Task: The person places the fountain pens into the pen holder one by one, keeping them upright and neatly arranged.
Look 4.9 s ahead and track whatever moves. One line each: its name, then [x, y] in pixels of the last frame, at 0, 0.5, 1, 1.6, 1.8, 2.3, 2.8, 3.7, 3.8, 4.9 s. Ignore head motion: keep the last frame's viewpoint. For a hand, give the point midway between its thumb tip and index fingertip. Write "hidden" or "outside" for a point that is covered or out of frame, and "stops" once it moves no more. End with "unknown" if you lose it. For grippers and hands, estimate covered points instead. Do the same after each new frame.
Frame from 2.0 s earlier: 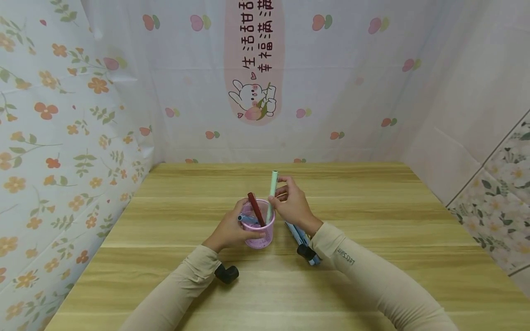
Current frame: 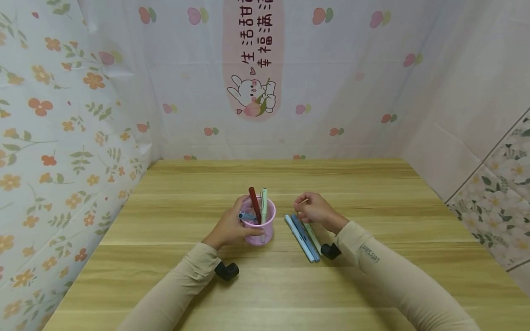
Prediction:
pale green fountain pen: [311, 233] [311, 233] [311, 232] [313, 232] [313, 232] [313, 231] [313, 230] [310, 224] [310, 224] [303, 217]
right hand: [298, 205] [305, 210] [309, 219] [310, 221] [310, 221] [311, 221] [309, 221] [308, 212] [308, 212] [302, 204]

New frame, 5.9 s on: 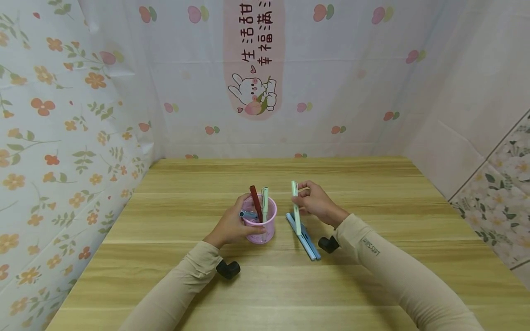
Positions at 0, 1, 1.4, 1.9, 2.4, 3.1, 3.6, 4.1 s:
pale green fountain pen: [296, 208] [289, 199] [283, 193] [279, 190] [277, 193] [266, 216] stops
right hand: [297, 193] [292, 183] [289, 180] [286, 176] [283, 179] [284, 186] [291, 190] [298, 198]

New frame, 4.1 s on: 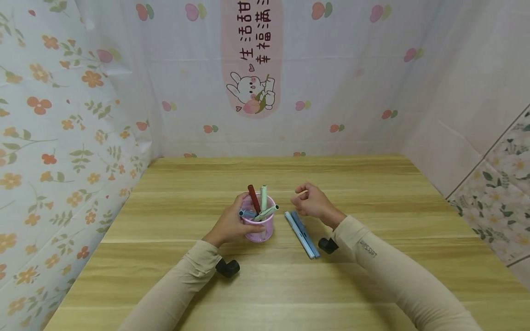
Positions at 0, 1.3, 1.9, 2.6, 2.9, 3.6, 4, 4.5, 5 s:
medium blue fountain pen: [305, 234] [305, 234] [310, 235] [307, 226] [305, 223] [301, 219] [297, 215] [294, 209] [293, 203]
right hand: [297, 197] [304, 222] [304, 224] [302, 213] [301, 209] [297, 202] [296, 199] [296, 192] [297, 186]

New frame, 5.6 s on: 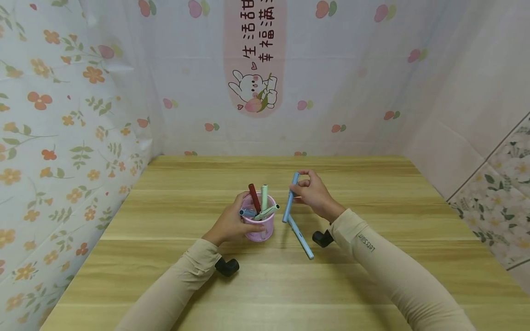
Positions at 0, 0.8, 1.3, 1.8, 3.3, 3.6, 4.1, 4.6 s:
medium blue fountain pen: [291, 197] [286, 193] [287, 181] [284, 182] [265, 212] stops
right hand: [297, 179] [293, 174] [299, 166] [297, 164] [282, 179] [284, 180] [289, 190] [292, 204]

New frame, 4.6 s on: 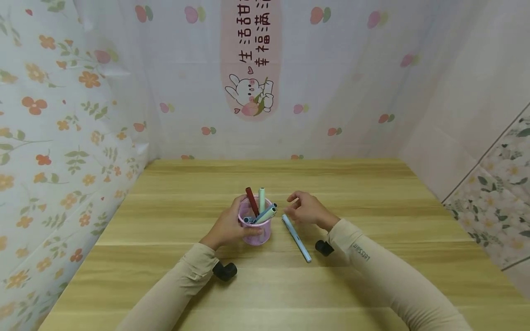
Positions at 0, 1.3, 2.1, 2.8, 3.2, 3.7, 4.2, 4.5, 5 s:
light blue fountain pen: [296, 238] [297, 235] [291, 214] [290, 200] [285, 190] [282, 184] [276, 186] [272, 187] [259, 212]
right hand: [289, 207] [292, 228] [293, 206] [291, 192] [289, 183] [290, 175] [283, 177] [278, 179] [270, 183]

